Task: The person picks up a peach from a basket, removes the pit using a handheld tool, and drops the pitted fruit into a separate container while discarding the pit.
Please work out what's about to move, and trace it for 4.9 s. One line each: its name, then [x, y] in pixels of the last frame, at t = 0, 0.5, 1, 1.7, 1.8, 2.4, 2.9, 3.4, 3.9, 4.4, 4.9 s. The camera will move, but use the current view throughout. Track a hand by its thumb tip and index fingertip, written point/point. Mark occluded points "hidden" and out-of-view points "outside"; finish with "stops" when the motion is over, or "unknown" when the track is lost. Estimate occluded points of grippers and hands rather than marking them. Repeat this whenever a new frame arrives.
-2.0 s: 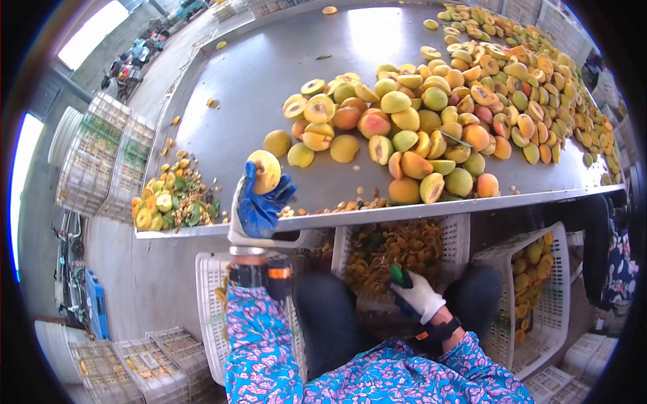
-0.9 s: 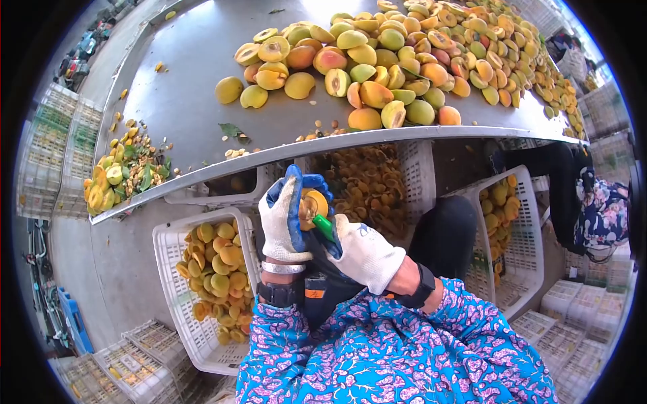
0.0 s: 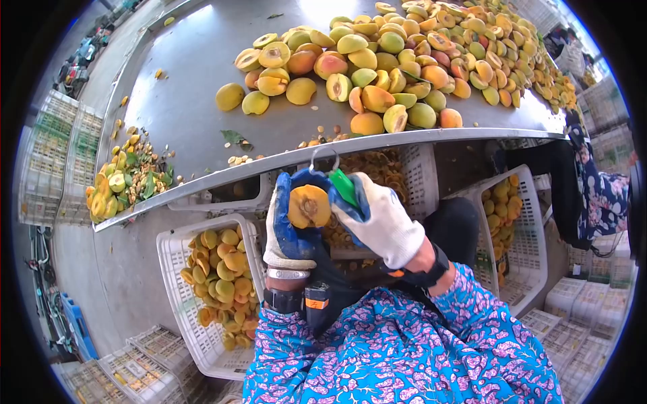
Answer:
green-handled pitting tool: [341, 183] [325, 224] [332, 223] [326, 223] [327, 224] [352, 242] [353, 238] [340, 242] [349, 246] [336, 232] [370, 232]
yellow-orange peach half: [309, 207] [311, 206] [324, 205] [317, 203] [319, 203] [342, 226] [342, 224] [331, 224] [338, 232] [315, 208] [245, 243]
left hand: [278, 183]/[309, 173] [284, 180]/[313, 177] [303, 172]/[327, 181] [300, 178]/[310, 171] [305, 178]/[313, 170] [341, 189]/[346, 204] [339, 184]/[351, 206] [322, 183]/[346, 200] [329, 194]/[356, 209] [286, 180]/[315, 181] [213, 225]/[236, 210]
right hand: [332, 209]/[346, 194] [323, 246]/[337, 232] [333, 243]/[345, 232] [322, 237]/[334, 230] [324, 244]/[335, 235] [358, 254]/[350, 271] [361, 248]/[351, 263] [339, 257]/[332, 275] [359, 254]/[345, 282] [345, 241]/[326, 264] [372, 242]/[379, 239]

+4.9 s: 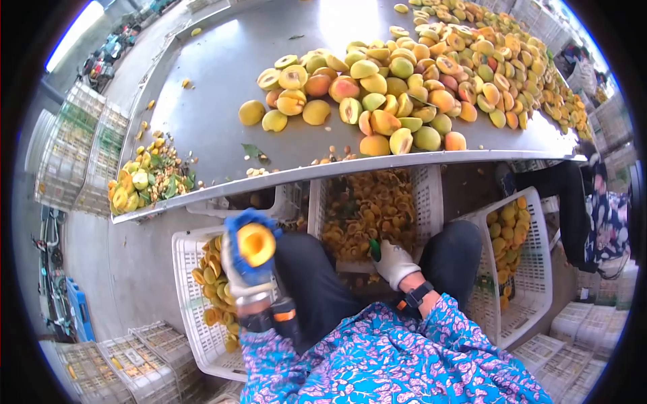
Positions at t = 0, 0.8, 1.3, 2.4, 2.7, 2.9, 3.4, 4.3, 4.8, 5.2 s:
green-handled pitting tool: [374, 247] [373, 243] [350, 211] [341, 219] [346, 203] [337, 202] [329, 235] [327, 230] stops
yellow peach half: [252, 112] [256, 107] [257, 180] [310, 214] [317, 211] [321, 217] [310, 216] [312, 211] stops
left hand: [229, 226]/[250, 215] [259, 121]/[255, 99] [228, 171]/[258, 154] [283, 195]/[310, 184] [300, 201]/[315, 184] [299, 198]/[325, 188] [288, 203]/[307, 186] [287, 198]/[308, 185] [287, 196]/[308, 184] [295, 195]/[310, 185]
right hand: [376, 257]/[382, 255] [371, 253]/[379, 246] [342, 229]/[350, 218] [332, 239]/[342, 230] [336, 222]/[345, 212] [336, 217]/[344, 205] [325, 252]/[337, 241] [323, 245]/[334, 234] stops

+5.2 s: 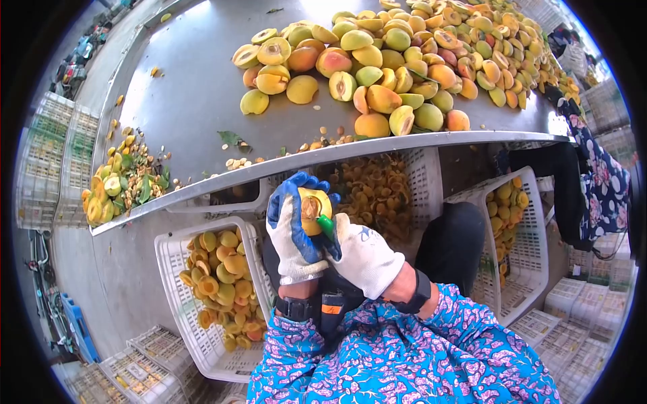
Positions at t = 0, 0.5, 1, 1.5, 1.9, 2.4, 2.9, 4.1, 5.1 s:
green-handled pitting tool: [326, 224] [338, 238] [349, 257] [363, 253] [382, 226] [378, 234] [379, 216] [337, 236] [345, 261]
yellow peach half: [313, 210] [331, 221] [332, 241] [332, 222] [285, 233] hidden hidden hidden hidden
yellow-green peach half: [255, 102] [255, 102] [255, 102] [255, 102] [255, 102] [255, 102] [239, 134] [324, 216] [329, 242]
left hand: [286, 191]/[303, 177] [317, 193]/[332, 188] [331, 209]/[344, 209] [309, 185]/[339, 188] [266, 211]/[270, 195] [259, 109]/[237, 96] [210, 124]/[239, 113] [300, 184]/[333, 194] [320, 202]/[339, 220]
right hand: [323, 244]/[336, 229] [334, 263]/[340, 247] [352, 276]/[346, 289] [377, 263]/[360, 288] [379, 238]/[388, 232] [376, 242]/[384, 238] [373, 229]/[381, 221] [329, 258]/[327, 246] [344, 279]/[340, 293]

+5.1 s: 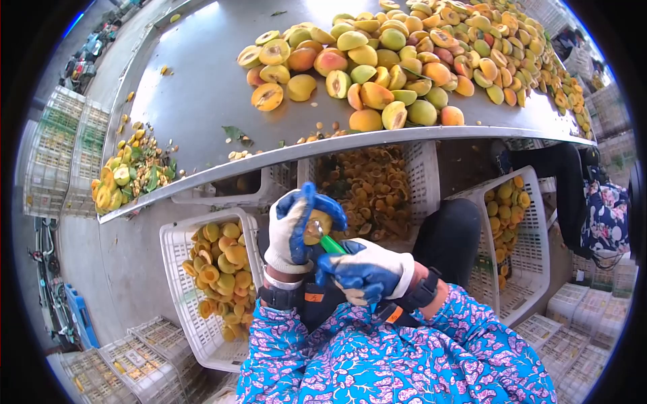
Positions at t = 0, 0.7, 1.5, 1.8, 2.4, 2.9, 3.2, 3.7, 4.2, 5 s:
green-handled pitting tool: [331, 244] [371, 231] [373, 227] [370, 226] [313, 222] [317, 234] [335, 235] [341, 238] [341, 240] [342, 249]
yellow-green peach half: [316, 226] [320, 206] hidden hidden hidden hidden hidden hidden hidden hidden
orange peach half: [267, 97] [267, 97] [267, 97] [280, 96] [285, 209] [297, 221] [322, 216] [329, 220] [329, 224] [334, 232]
left hand: [308, 188]/[326, 205] [309, 165]/[327, 178] [256, 102]/[239, 93] [287, 105]/[275, 89] [249, 190]/[280, 175] [275, 192]/[302, 192] [304, 180]/[331, 194] [330, 183]/[343, 194] [325, 186]/[339, 201] [327, 191]/[345, 211]
right hand: [329, 261]/[325, 275] [377, 245]/[363, 266] [371, 233]/[379, 234] [367, 234]/[376, 229] [312, 237]/[324, 226] [321, 251]/[329, 233] [328, 252]/[330, 242] [335, 258]/[334, 262] [340, 255]/[340, 266] [347, 260]/[342, 277]

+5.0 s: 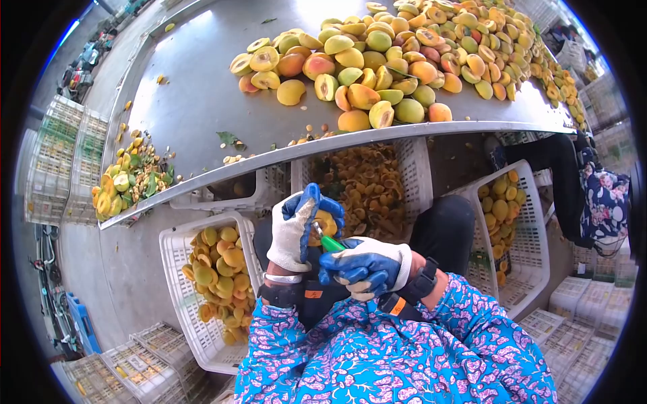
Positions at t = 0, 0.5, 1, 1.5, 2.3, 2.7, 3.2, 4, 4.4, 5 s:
green-handled pitting tool: [331, 243] [350, 210] [360, 219] [358, 222] [359, 212] [310, 222] [312, 225] [329, 230] [329, 238] [324, 244]
orange peach half: [321, 227] [282, 203] [249, 215] hidden hidden hidden hidden hidden hidden hidden
yellow peach half: [264, 60] [264, 60] [264, 60] [264, 60] [236, 155] [285, 205] [295, 208] [315, 215] [315, 224] [311, 230]
left hand: [314, 188]/[333, 207] [258, 180]/[277, 170] [234, 195]/[258, 172] [193, 171]/[182, 159] [219, 144]/[239, 130] [252, 183]/[286, 175] [267, 181]/[299, 183] [311, 174]/[328, 197] [310, 182]/[331, 208] [299, 186]/[327, 216]
right hand: [336, 254]/[331, 271] [348, 225]/[339, 244] [351, 233]/[357, 231] [355, 232]/[359, 230] [350, 225]/[358, 220] [309, 236]/[322, 225] [311, 239]/[323, 228] [321, 250]/[319, 255] [329, 254]/[321, 266] [332, 249]/[319, 276]

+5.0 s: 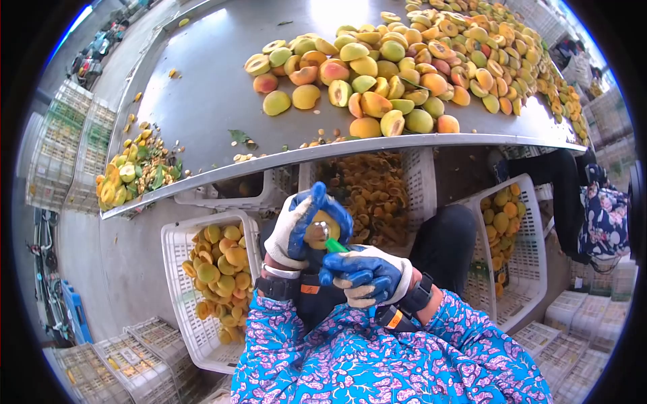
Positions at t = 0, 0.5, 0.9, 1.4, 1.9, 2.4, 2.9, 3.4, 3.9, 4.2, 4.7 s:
green-handled pitting tool: [334, 245] [339, 245] [371, 220] [360, 222] [375, 234] [374, 232] [342, 202] [315, 230] [328, 226] [334, 236] [334, 244]
yellow peach half: [321, 230] [334, 226] [325, 203] [330, 209] hidden hidden hidden hidden hidden hidden hidden
yellow-green peach half: [276, 103] [276, 103] [276, 103] [276, 103] [276, 103] [285, 97] [280, 182] [298, 213] [317, 207] [324, 216] [321, 229]
left hand: [314, 186]/[339, 218] [334, 183]/[347, 206] [305, 167]/[328, 176] [314, 168]/[334, 184] [198, 236]/[188, 236] [289, 108]/[280, 87] [246, 165]/[276, 149] [267, 188]/[294, 186] [299, 175]/[314, 185] [312, 179]/[329, 195] [313, 185]/[335, 209]
right hand: [342, 250]/[327, 276] [345, 251]/[333, 276] [368, 234]/[360, 252] [367, 235]/[375, 227] [376, 238]/[383, 237] [373, 241]/[380, 234] [336, 221]/[347, 205] [313, 247]/[326, 235] [323, 247]/[326, 236] [324, 252]/[327, 261] [336, 257]/[333, 272]

